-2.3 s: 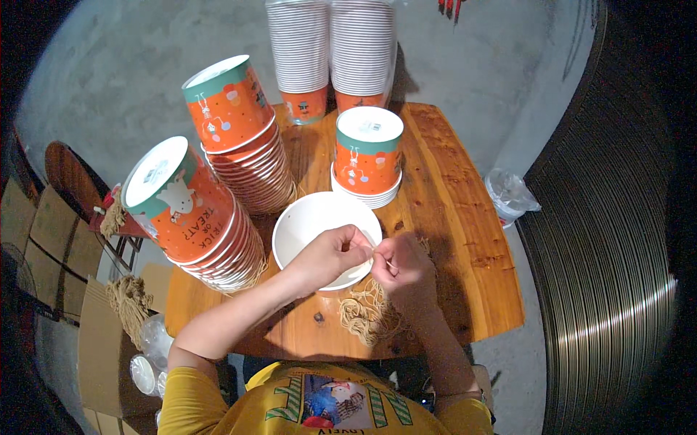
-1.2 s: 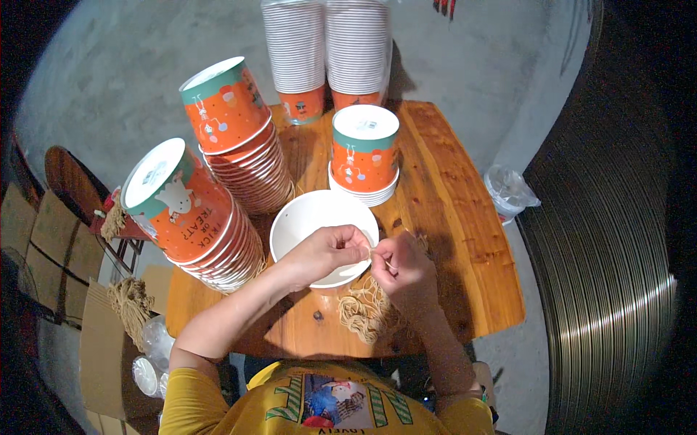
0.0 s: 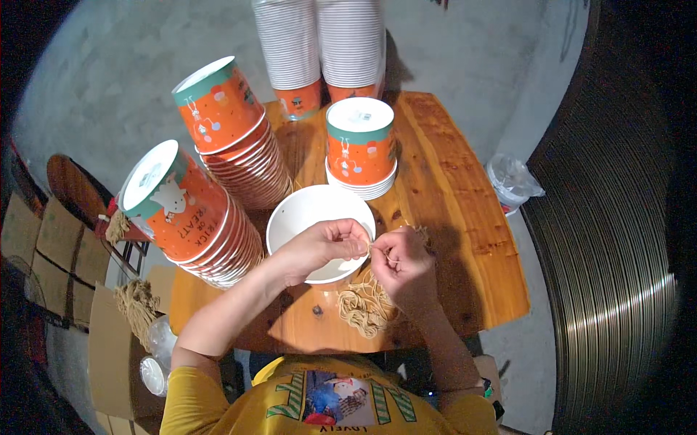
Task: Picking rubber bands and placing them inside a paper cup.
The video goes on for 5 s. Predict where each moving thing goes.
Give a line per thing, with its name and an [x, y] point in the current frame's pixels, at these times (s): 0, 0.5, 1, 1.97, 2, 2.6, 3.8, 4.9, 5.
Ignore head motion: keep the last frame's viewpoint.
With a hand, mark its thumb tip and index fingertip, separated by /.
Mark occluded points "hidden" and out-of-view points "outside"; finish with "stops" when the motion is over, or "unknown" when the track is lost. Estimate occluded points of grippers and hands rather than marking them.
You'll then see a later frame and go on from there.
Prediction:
piece of tan twine: [370, 246] [376, 247] [379, 243] [380, 247] [380, 246] [379, 243] [380, 247] stops
right hand: [379, 248]/[383, 245] [380, 248]/[385, 247] [386, 246]/[391, 240] [389, 247]/[390, 243] [389, 246]/[390, 243] [392, 239]/[392, 239] [391, 245]/[392, 243] [396, 248]/[401, 248] [393, 248]/[396, 246]

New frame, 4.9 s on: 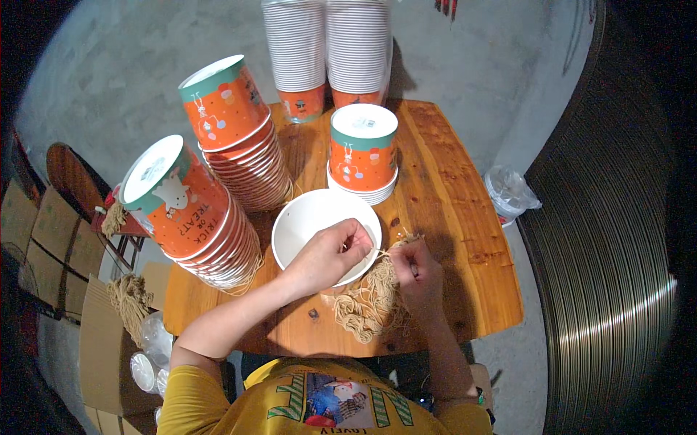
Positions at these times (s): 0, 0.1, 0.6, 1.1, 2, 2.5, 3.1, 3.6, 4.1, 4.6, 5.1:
orange paper bucket with white interior: [325, 227] [325, 227] [314, 223] [317, 224] [314, 224] [331, 234] [317, 233] [309, 235] [306, 234] [305, 236] [313, 236]
piece of tan twine: [383, 253] [383, 253] [377, 244] [368, 249] [368, 258] [335, 252] [317, 240] [327, 255] [327, 248] [323, 235] [333, 272]
left hand: [368, 247]/[362, 246] [370, 248]/[363, 247] [357, 234]/[351, 233] [364, 243]/[355, 243] [355, 244]/[348, 241] [318, 286]/[316, 277] [331, 262]/[317, 261] [315, 279]/[307, 274] [320, 287]/[319, 275] [316, 290]/[312, 276] [308, 290]/[315, 278]
right hand: [395, 254]/[399, 254] [392, 254]/[395, 253] [394, 256]/[393, 252] [376, 252]/[379, 244] [379, 268]/[384, 266] [344, 247]/[347, 244] [320, 238]/[319, 234] [320, 231]/[321, 229] [316, 229]/[319, 226] [315, 239]/[319, 236] [331, 270]/[335, 266]

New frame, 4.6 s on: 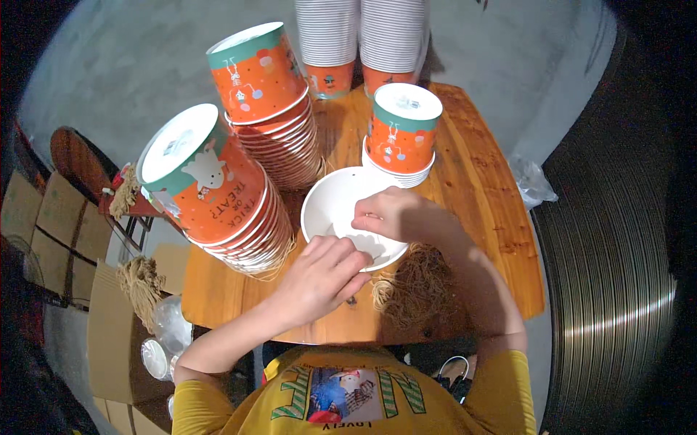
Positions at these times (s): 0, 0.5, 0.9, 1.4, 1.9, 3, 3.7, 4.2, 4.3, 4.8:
orange paper bucket with white interior: [351, 220] [358, 220] [361, 220] [363, 225] [367, 235] [377, 228] [369, 196] [378, 205] stops
piece of tan twine: [367, 219] [374, 257] [362, 257] [358, 262] [349, 248] [427, 198] [462, 158] [449, 200] [448, 199] [442, 221]
left hand: [364, 277]/[361, 263] [353, 277]/[363, 265] [342, 277]/[353, 269] [330, 280]/[348, 272] [336, 292]/[344, 282] [325, 224]/[328, 216] [449, 211]/[453, 180] [439, 273]/[436, 280] [429, 287]/[425, 290] [431, 266]/[418, 261]
right hand: [359, 223]/[362, 219] [374, 255]/[376, 251] [378, 263]/[380, 260] [372, 270]/[373, 273] [360, 259]/[367, 265] [470, 168]/[458, 174] [512, 131]/[489, 133] [475, 187]/[462, 196] [467, 193]/[459, 200] [432, 262]/[426, 253]

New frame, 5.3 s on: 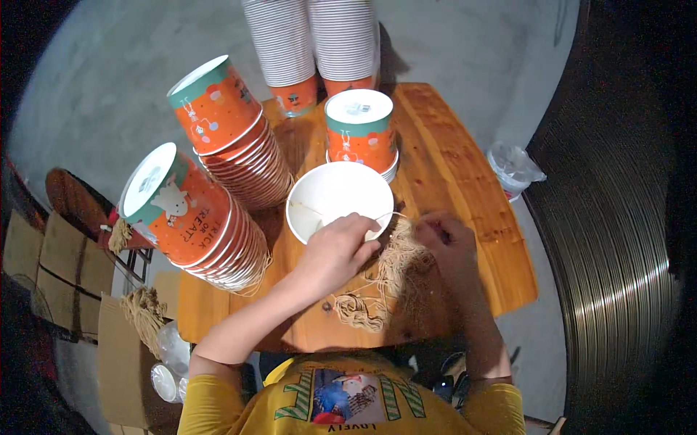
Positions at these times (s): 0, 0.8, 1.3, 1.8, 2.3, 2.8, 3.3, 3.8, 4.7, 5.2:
orange paper bucket with white interior: [339, 208] [314, 207] [312, 209] [312, 208] [312, 208] [313, 212] stops
piece of tan twine: [396, 214] [367, 217] [366, 213] [363, 208] [366, 211] [351, 208] [344, 214] [353, 211] [354, 213] [344, 210]
left hand: [373, 246]/[367, 230] [333, 249]/[357, 202] [334, 249]/[357, 202] [343, 226]/[346, 220] [352, 221]/[348, 219] [338, 203]/[339, 206] [333, 208]/[331, 202] [354, 229]/[351, 226] [350, 230]/[351, 223] [336, 214]/[336, 209]
right hand: [419, 227]/[421, 227] [372, 234]/[376, 230] [367, 233]/[371, 229] [364, 230]/[369, 227] [365, 226]/[371, 226] [364, 212]/[365, 208] [357, 215]/[357, 215] [356, 212]/[353, 214] [359, 213]/[361, 217] [353, 214]/[354, 217]

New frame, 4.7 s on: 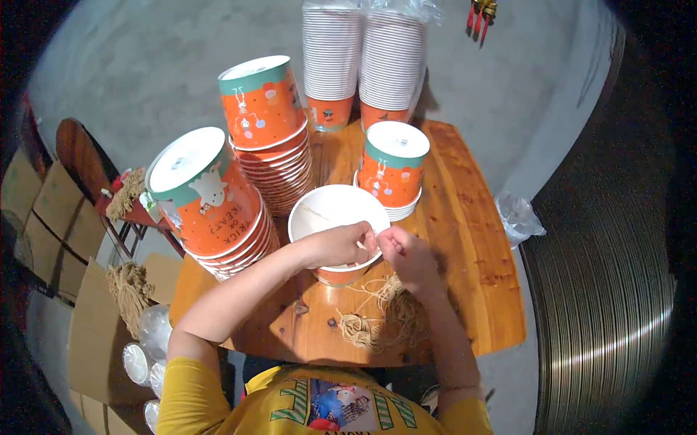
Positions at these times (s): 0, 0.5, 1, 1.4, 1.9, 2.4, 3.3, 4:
piece of tan twine: [376, 239] [368, 235] [359, 233] [370, 229] [385, 233] [380, 227] [388, 239] [386, 239]
left hand: [369, 255]/[371, 248] [359, 237]/[360, 233] [341, 221]/[332, 218] [370, 231]/[369, 236] [381, 231]/[379, 233] [384, 245]/[381, 247] [383, 243]/[382, 247] [380, 241]/[382, 245]
right hand: [382, 240]/[382, 244] [376, 241]/[375, 243] [375, 245]/[374, 248] [375, 242]/[377, 247] [391, 231]/[390, 227] [384, 226]/[382, 223] [389, 260]/[391, 254] [387, 254]/[391, 245]

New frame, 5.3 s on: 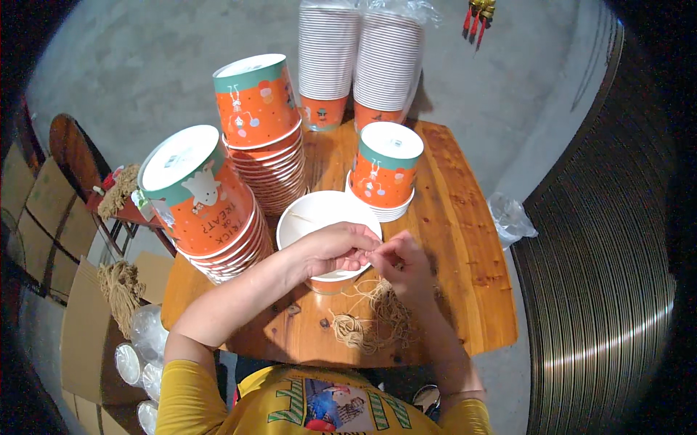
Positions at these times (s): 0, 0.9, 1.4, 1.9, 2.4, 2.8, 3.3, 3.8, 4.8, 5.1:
piece of tan twine: [368, 259] [375, 244] [376, 244] [374, 245] [375, 246] [373, 247] [365, 246] [363, 243] [365, 246] [366, 248]
left hand: [377, 245]/[377, 246] [365, 244]/[369, 237] [368, 244]/[371, 239] [367, 243]/[369, 240] [366, 243]/[369, 239] [366, 247]/[371, 243] [362, 246]/[369, 241] [367, 233]/[367, 240] [360, 243]/[362, 240] [365, 253]/[367, 250]
right hand: [374, 258]/[379, 256] [380, 254]/[381, 245] [382, 246]/[383, 243] [382, 246]/[381, 243] [379, 244]/[382, 243] [377, 247]/[380, 244] stops

